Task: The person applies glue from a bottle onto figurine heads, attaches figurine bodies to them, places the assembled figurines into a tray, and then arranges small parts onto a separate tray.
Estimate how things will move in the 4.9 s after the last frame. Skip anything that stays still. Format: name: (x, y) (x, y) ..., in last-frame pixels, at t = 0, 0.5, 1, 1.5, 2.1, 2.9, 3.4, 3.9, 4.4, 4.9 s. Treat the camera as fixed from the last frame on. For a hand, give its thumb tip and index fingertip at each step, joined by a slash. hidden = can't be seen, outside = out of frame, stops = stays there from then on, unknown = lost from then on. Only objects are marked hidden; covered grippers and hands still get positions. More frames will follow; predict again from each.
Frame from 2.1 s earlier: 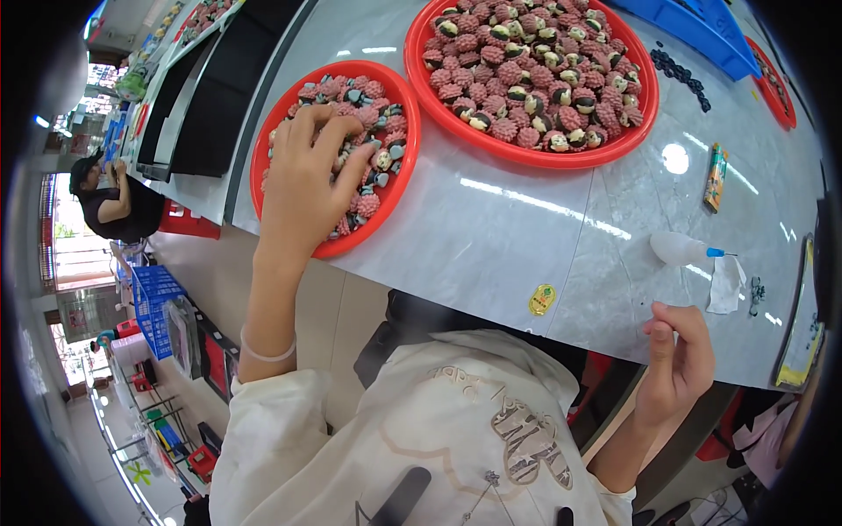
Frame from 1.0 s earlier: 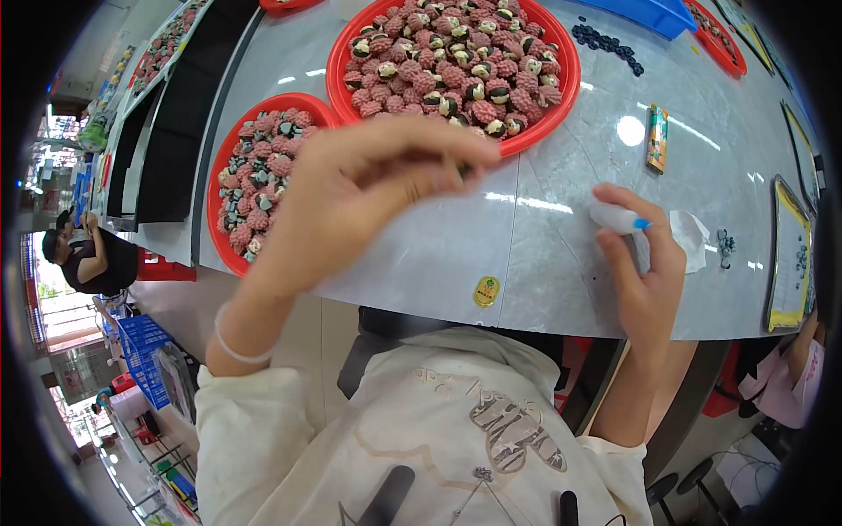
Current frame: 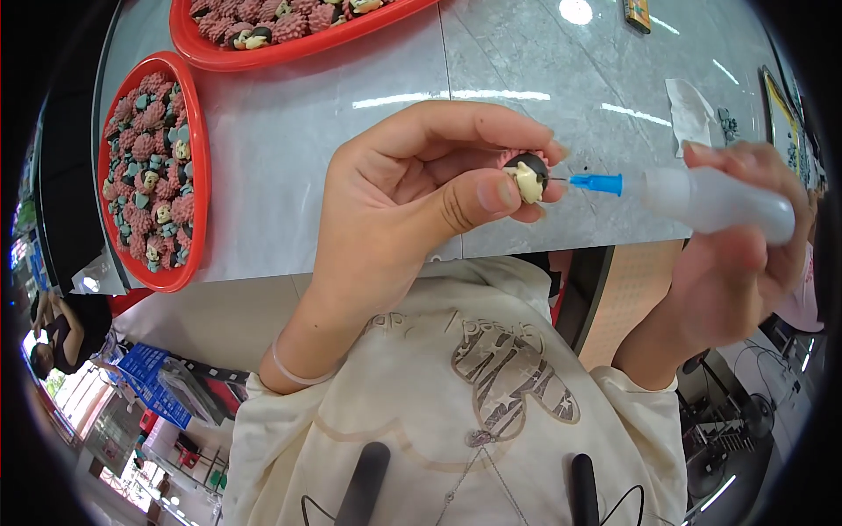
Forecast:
white glue bottle with blue nozzle: (710, 201) (705, 239) (616, 93) (596, 89) stops
pink-haired figurine head: (525, 175) (522, 174) (521, 180) (525, 185) (530, 191) (537, 205) (532, 184) hidden hidden hidden
grey-blue figurine body: hidden hidden hidden hidden (752, 145) (575, 215) (560, 190) hidden hidden hidden
left hand: (524, 186)/(525, 126) (521, 179)/(524, 132) (516, 188)/(516, 144) (517, 188)/(513, 145) (519, 197)/(524, 151) (540, 218)/(522, 150) (523, 205)/(515, 153) (235, 209)/(247, 169) (135, 148)/(122, 118) unknown
right hand: (748, 247)/(725, 140) (724, 307)/(755, 203) (619, 125)/(667, 85) (726, 118)/(727, 102) (761, 151)/(752, 125) (573, 245)/(610, 197) (560, 191)/(592, 182) (567, 281)/(585, 267) (609, 205)/(617, 188) (633, 204)/(639, 192)

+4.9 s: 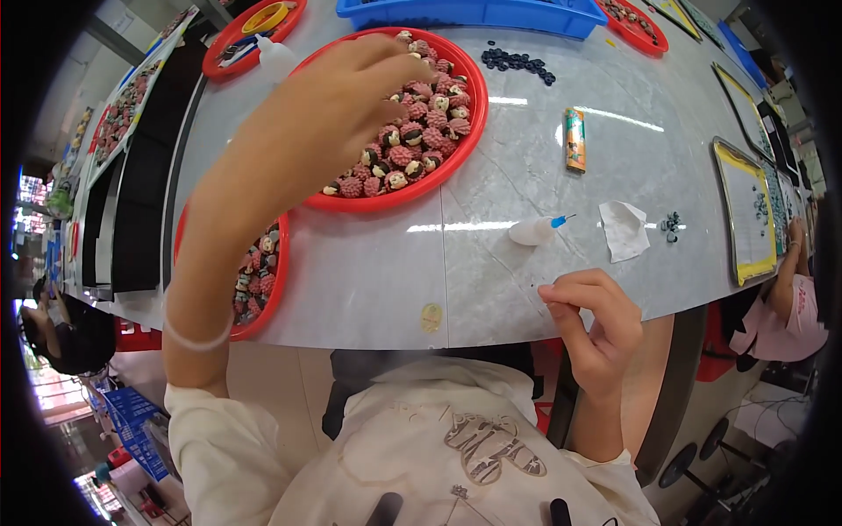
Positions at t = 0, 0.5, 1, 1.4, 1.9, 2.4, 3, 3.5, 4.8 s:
white glue bottle with blue nozzle: (533, 231) (533, 231) (525, 238) (586, 255) (612, 271) (598, 270) (575, 303) (613, 261) (556, 236)
pink-haired figurine head: hidden hidden (390, 187) (458, 284) (475, 281) (479, 294) (481, 295) (482, 299) (474, 316)
left hand: (384, 114)/(405, 80) (397, 113)/(402, 100) (378, 196)/(380, 167) (461, 302)/(463, 261) (465, 273)/(483, 258) (476, 302)/(485, 267) (480, 300)/(488, 271) (481, 307)/(486, 278) (477, 319)/(474, 298)
right hand: (559, 303)/(557, 294) (603, 291)/(599, 282) (545, 254)/(547, 225) (618, 253)/(589, 228) (663, 272)/(624, 232) (664, 266)/(627, 228) (630, 340)/(621, 266) (634, 281)/(646, 254) (671, 234)/(672, 219)

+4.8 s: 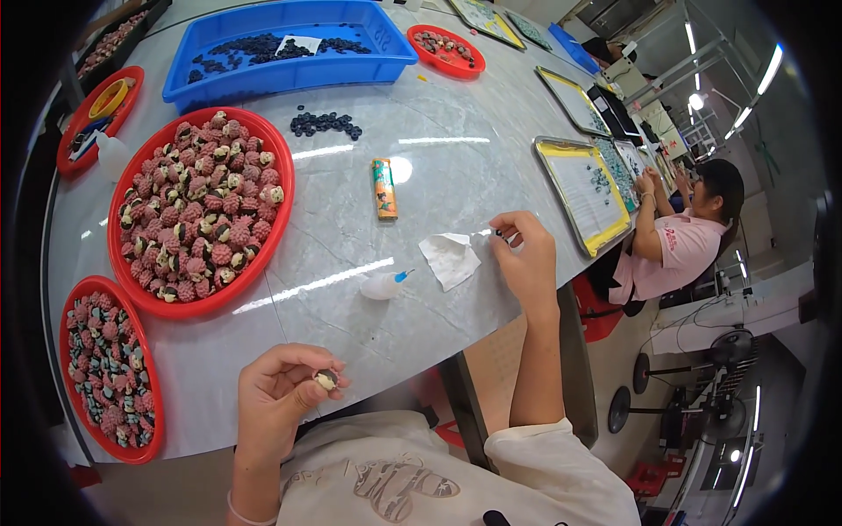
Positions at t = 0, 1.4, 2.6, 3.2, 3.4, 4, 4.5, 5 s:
pink-haired figurine head: (326, 380) (319, 364) (342, 366) (254, 361) hidden hidden hidden hidden
grey-blue figurine body: (497, 233) (347, 360) (357, 363) (265, 360) hidden hidden hidden hidden
left hand: (328, 383)/(323, 363) (314, 372)/(314, 343) (335, 372)/(334, 350) (276, 380)/(262, 344) (125, 367)/(118, 346) (107, 348)/(91, 320) (98, 303)/(97, 261) (158, 268)/(159, 242)
right hand: (503, 241)/(500, 229) (355, 379)/(361, 347) (358, 376)/(367, 355) (357, 384)/(360, 354) (378, 346)/(379, 324) (377, 335)/(370, 327) (395, 326)/(389, 319) (441, 290)/(436, 276)

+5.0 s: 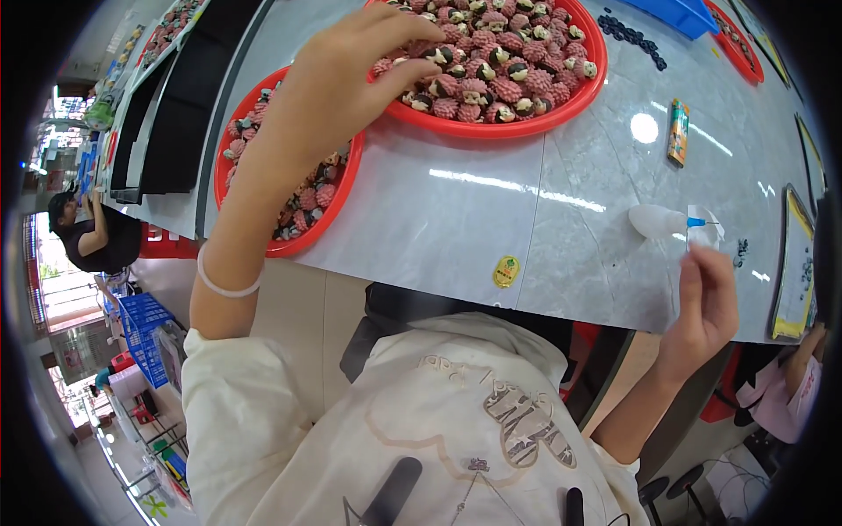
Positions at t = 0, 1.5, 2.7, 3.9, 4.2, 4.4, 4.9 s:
white glue bottle with blue nozzle: (658, 221) (657, 276) (644, 225) stops
pink-haired figurine head: hidden (548, 241) (540, 244) (557, 256) (552, 259) stops
grey-blue figurine body: hidden hidden hidden (675, 301) (585, 270) (583, 270) (578, 270)
left hand: (421, 72)/(436, 48) (547, 246)/(555, 217) (538, 248)/(538, 221) (561, 260)/(559, 223) (553, 263)/(551, 225) (551, 267)/(552, 230) (549, 260)/(554, 238)
right hand: (691, 267)/(696, 250) (687, 341)/(701, 251) (647, 248)/(676, 209) (686, 318)/(682, 280) (582, 301)/(607, 260) (576, 300)/(602, 269) (570, 292)/(596, 267)

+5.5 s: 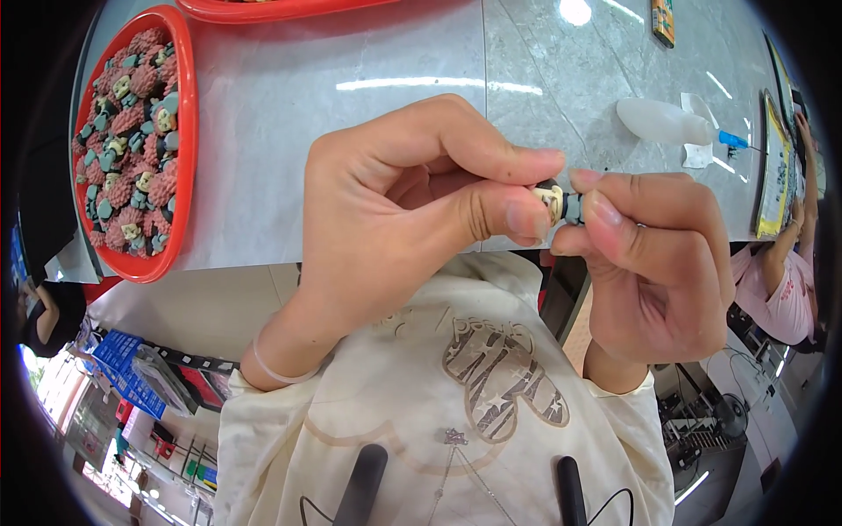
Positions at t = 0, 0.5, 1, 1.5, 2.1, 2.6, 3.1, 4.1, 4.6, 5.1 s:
pink-haired figurine head: (547, 201) (460, 158) (91, 165) (111, 150) (410, 179) (588, 197) (591, 197) (580, 204) stops
grey-blue figurine body: (574, 208) (499, 158) (105, 166) (126, 169) (388, 222) (560, 223) (561, 222) (554, 227) stops
left hand: (547, 217)/(539, 161) (492, 214)/(487, 117) (111, 171)/(81, 145) (140, 169)/(97, 131) (402, 226)/(388, 119) (531, 243)/(521, 168) (562, 255)/(540, 198) (551, 241)/(533, 208) (552, 245)/(533, 216) (550, 246)/(532, 215)
right hand: (557, 217)/(605, 212) (563, 254)/(586, 209) (560, 194)/(559, 169) (563, 187)/(552, 164) (548, 223)/(565, 174) (623, 238)/(592, 138) (614, 243)/(599, 152) (587, 248)/(593, 179) (590, 245)/(590, 171) unknown

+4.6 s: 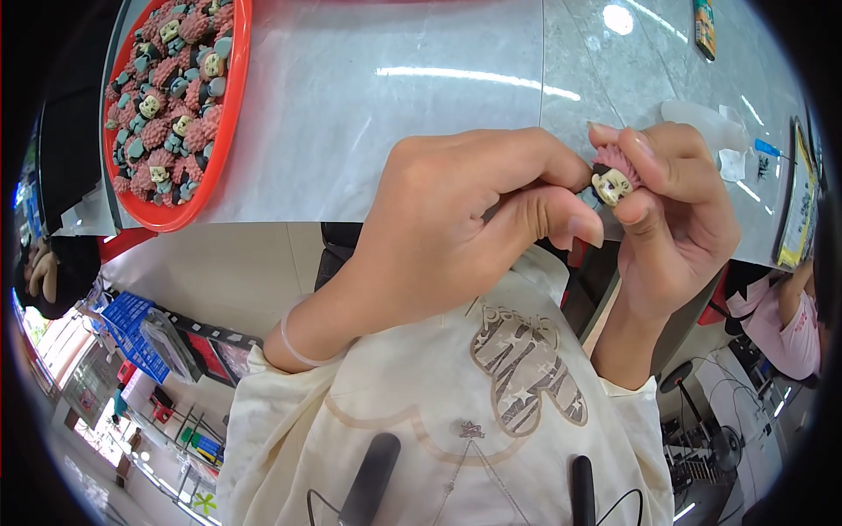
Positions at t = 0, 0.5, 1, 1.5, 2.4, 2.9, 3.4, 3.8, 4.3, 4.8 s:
pink-haired figurine head: (614, 176) (613, 176) (613, 184) (611, 182) (620, 178) (621, 192) (520, 148) hidden hidden hidden
left hand: (587, 215)/(569, 187) (585, 217)/(568, 187) (580, 223)/(566, 191) (584, 227)/(568, 181) (576, 219)/(567, 178) (568, 222)/(574, 177) (542, 174)/(533, 130) (162, 117)/(142, 88) (181, 75)/(180, 31) outside

